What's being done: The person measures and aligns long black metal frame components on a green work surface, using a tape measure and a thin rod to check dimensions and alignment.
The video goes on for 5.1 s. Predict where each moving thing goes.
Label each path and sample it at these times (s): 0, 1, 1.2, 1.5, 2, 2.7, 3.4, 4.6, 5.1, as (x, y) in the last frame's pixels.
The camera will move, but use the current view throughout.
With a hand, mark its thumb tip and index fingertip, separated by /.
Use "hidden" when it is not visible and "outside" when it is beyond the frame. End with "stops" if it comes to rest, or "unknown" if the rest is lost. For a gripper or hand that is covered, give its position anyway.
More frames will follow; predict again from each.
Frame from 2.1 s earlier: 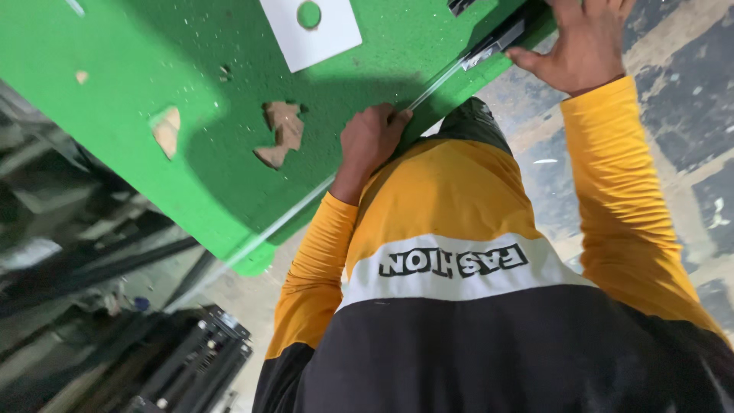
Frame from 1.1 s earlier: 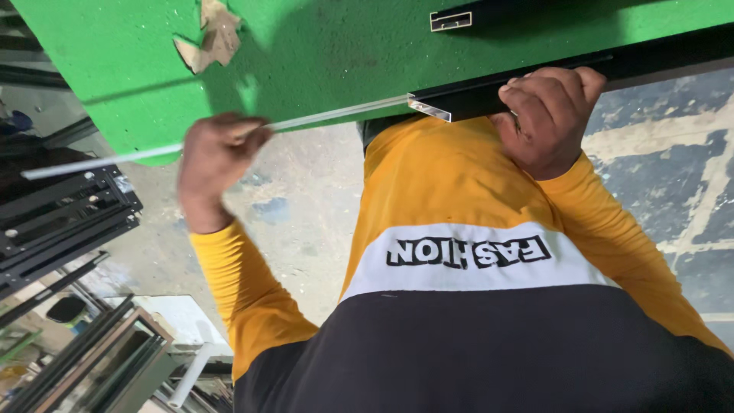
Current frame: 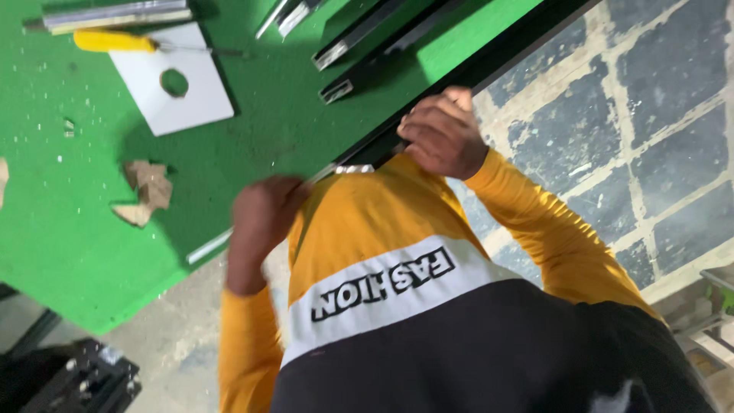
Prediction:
translucent plastic strip: (264, 212) (309, 189) (326, 177) (324, 177) hidden hidden hidden hidden hidden
long black metal profile: (476, 73) (500, 59) (503, 57) (515, 42) (545, 9) outside outside outside outside
left hand: (301, 194)/(296, 190) (293, 206)/(290, 204) (321, 186)/(319, 184) (317, 183)/(315, 170) (315, 166)/(322, 156) (317, 153)/(325, 149) (314, 135)/(314, 133) (328, 197)/(322, 199) (230, 312)/(228, 313)
right hand: (407, 140)/(405, 130) (408, 154)/(405, 139) (408, 154)/(406, 139) (407, 155)/(405, 138) (406, 150)/(403, 132) (397, 144)/(396, 127) (387, 127)/(386, 114) (287, 160)/(269, 132) outside

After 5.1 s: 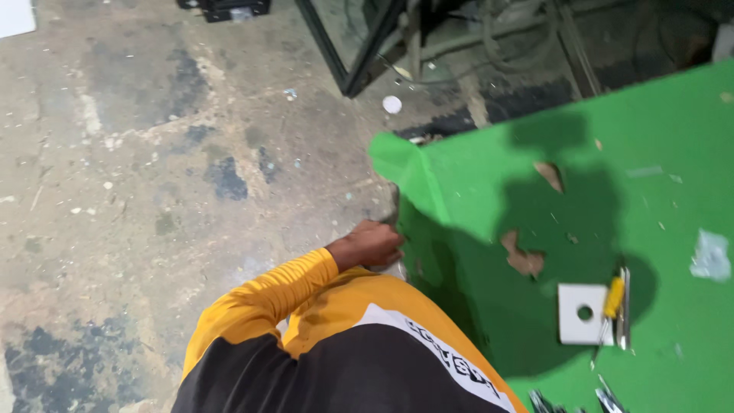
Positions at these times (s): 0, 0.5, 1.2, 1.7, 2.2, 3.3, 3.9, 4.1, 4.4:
translucent plastic strip: hidden hidden outside outside outside (508, 10) (478, 195) (518, 251) (561, 315)
left hand: (399, 262)/(390, 254) (346, 183)/(341, 181) (330, 48)/(326, 50) outside outside (434, 58)/(441, 56) (420, 302)/(425, 300) (475, 370)/(482, 371) outside
right hand: (599, 277)/(602, 268) (504, 66)/(505, 63) outside outside outside (354, 222)/(367, 224) outside outside outside

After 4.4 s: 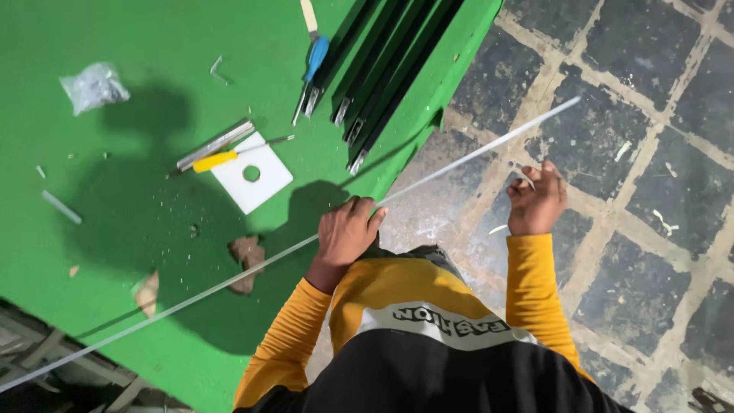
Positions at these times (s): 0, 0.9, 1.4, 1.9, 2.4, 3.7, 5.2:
long black metal profile: (413, 75) outside outside outside outside (409, 4) (409, 4)
long black metal profile: (396, 67) (396, 67) outside outside outside outside outside
short black metal profile: (373, 57) (373, 57) (390, 41) (377, 28) (365, 2) outside outside
short black metal profile: (341, 55) (341, 55) (341, 55) (355, 31) (343, 3) outside outside
translucent plastic strip: (275, 258) (332, 167) (341, 146) (326, 127) (304, 125) (318, 145) (337, 153)
blue-handled screwdriver: (311, 75) (311, 75) (311, 75) (308, 66) (277, 51) stops
left hand: (383, 213)/(373, 207) (387, 123)/(376, 121) (374, 108)/(361, 106) (357, 89)/(342, 84) (335, 86)/(324, 84) (347, 96)/(339, 100) (360, 103)/(364, 121)
right hand: (549, 171)/(545, 165) outside outside outside outside outside outside

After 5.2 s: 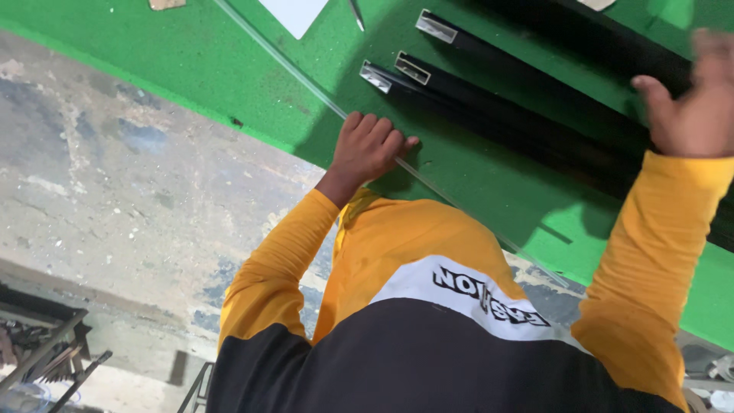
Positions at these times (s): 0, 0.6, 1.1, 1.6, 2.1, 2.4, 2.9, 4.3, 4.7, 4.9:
translucent plastic strip: (338, 111) (338, 116) (401, 133) (414, 182) (366, 152) (366, 157) (376, 158) outside outside outside
blade with cream taped handle: (596, 3) (596, 3) (596, 3) (596, 3) outside outside (632, 309) outside outside outside
left hand: (414, 136)/(387, 147) (416, 142)/(395, 147) (434, 193)/(418, 169) (446, 199)/(422, 187) (444, 191)/(417, 181) (445, 199)/(418, 187) (444, 184)/(418, 174) outside outside outside
right hand: (643, 98)/(677, 75) (583, 185)/(599, 182) (629, 291)/(631, 288) (654, 206)/(667, 199) outside outside (614, 300)/(620, 309) outside outside outside

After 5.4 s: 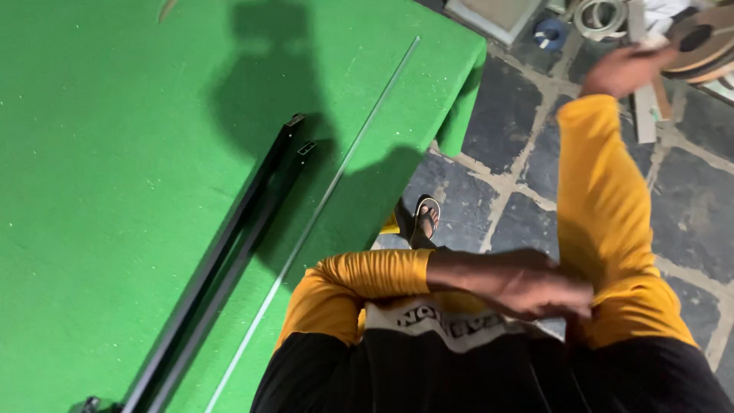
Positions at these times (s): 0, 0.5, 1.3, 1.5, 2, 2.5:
translucent plastic strip: (281, 278) (273, 284) (345, 169) (363, 188) (436, 118) (438, 117)
blade with cream taped handle: (651, 44) (565, 130) (538, 72) (532, 61) (514, 32) (504, 41)
left hand: (582, 307)/(570, 295) (405, 68)/(396, 63) (397, 75)/(395, 72) (435, 71)/(430, 65) (475, 63)/(473, 55) (472, 65)/(481, 46)
right hand: (628, 47)/(657, 35) (562, 133)/(557, 132) (526, 78)/(523, 80) (489, 67)/(492, 73) (492, 42)/(488, 45) (489, 52)/(483, 56)

